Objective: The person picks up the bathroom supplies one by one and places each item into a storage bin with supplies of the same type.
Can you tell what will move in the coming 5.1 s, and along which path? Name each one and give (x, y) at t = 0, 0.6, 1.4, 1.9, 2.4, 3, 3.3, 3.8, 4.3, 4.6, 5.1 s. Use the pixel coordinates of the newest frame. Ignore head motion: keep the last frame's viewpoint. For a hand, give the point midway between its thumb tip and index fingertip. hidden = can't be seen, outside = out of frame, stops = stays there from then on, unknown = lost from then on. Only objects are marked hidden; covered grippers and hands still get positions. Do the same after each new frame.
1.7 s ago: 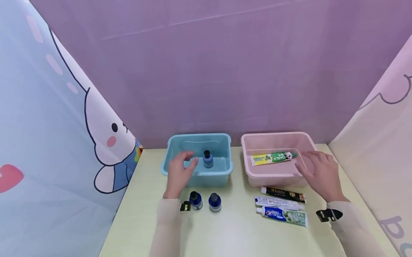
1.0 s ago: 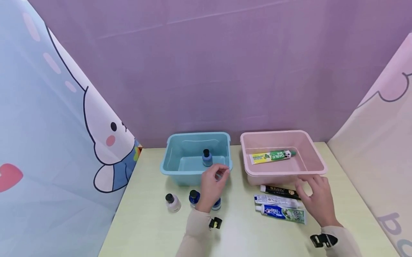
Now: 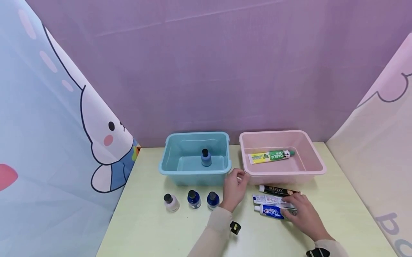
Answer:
blue and green Crest toothpaste tube: (279, 213) (279, 213) (278, 213) (278, 215) (279, 217) (281, 213) (282, 208) (284, 203) (285, 197) (286, 194) (287, 188)
right hand: (281, 207) (279, 216) (280, 216) (280, 217) (280, 217) (283, 214) (285, 211) (287, 205) (289, 199) (290, 195) (290, 188)

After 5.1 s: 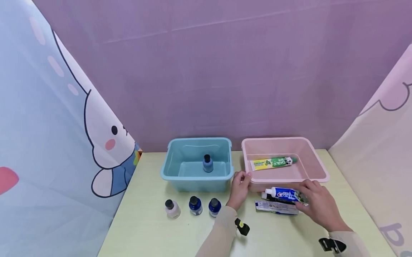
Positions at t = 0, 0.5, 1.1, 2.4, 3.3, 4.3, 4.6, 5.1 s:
blue and green Crest toothpaste tube: (290, 195) (289, 189) (288, 183) (285, 170) (283, 164) (278, 159) stops
right hand: (293, 195) (295, 191) (293, 184) (289, 171) (286, 165) (282, 160) stops

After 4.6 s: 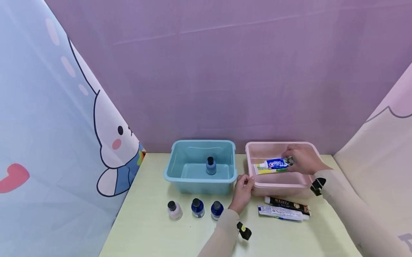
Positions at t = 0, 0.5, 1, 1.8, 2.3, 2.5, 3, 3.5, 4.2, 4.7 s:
blue and green Crest toothpaste tube: (281, 163) (280, 164) (279, 164) (278, 167) (280, 181) stops

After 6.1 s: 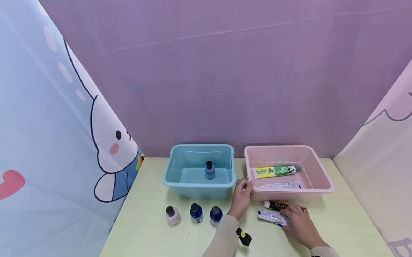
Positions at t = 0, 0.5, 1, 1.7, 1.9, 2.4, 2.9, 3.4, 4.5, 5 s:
white toothpaste tube with blue print: (281, 218) (281, 218) (281, 219) (282, 220) (283, 220) (284, 218) (286, 216) (286, 214) (288, 207) (288, 206)
right hand: (280, 222) (279, 223) (279, 223) (281, 223) (282, 223) (283, 221) (285, 219) (286, 216) (288, 210) (288, 206)

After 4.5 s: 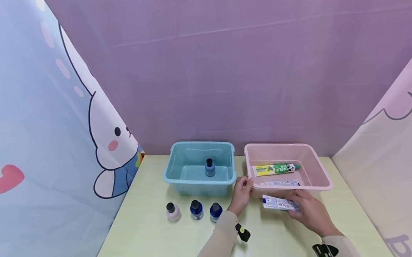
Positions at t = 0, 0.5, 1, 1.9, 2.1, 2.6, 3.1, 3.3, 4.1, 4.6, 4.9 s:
white toothpaste tube with blue print: (287, 204) (287, 203) (288, 199) (289, 187) (288, 185) (290, 182) (289, 179) (288, 176) (286, 169) stops
right hand: (287, 207) (287, 204) (288, 199) (289, 188) (289, 187) (289, 183) (288, 179) (288, 177) (286, 170) stops

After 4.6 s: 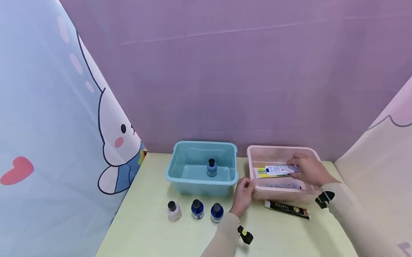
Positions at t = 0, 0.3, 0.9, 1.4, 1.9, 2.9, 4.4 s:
white toothpaste tube with blue print: (286, 169) (286, 169) (285, 169) (284, 171) (281, 171) (281, 179) (281, 179)
right hand: (287, 171) (288, 171) (287, 171) (287, 173) (284, 174) (283, 168) (299, 189)

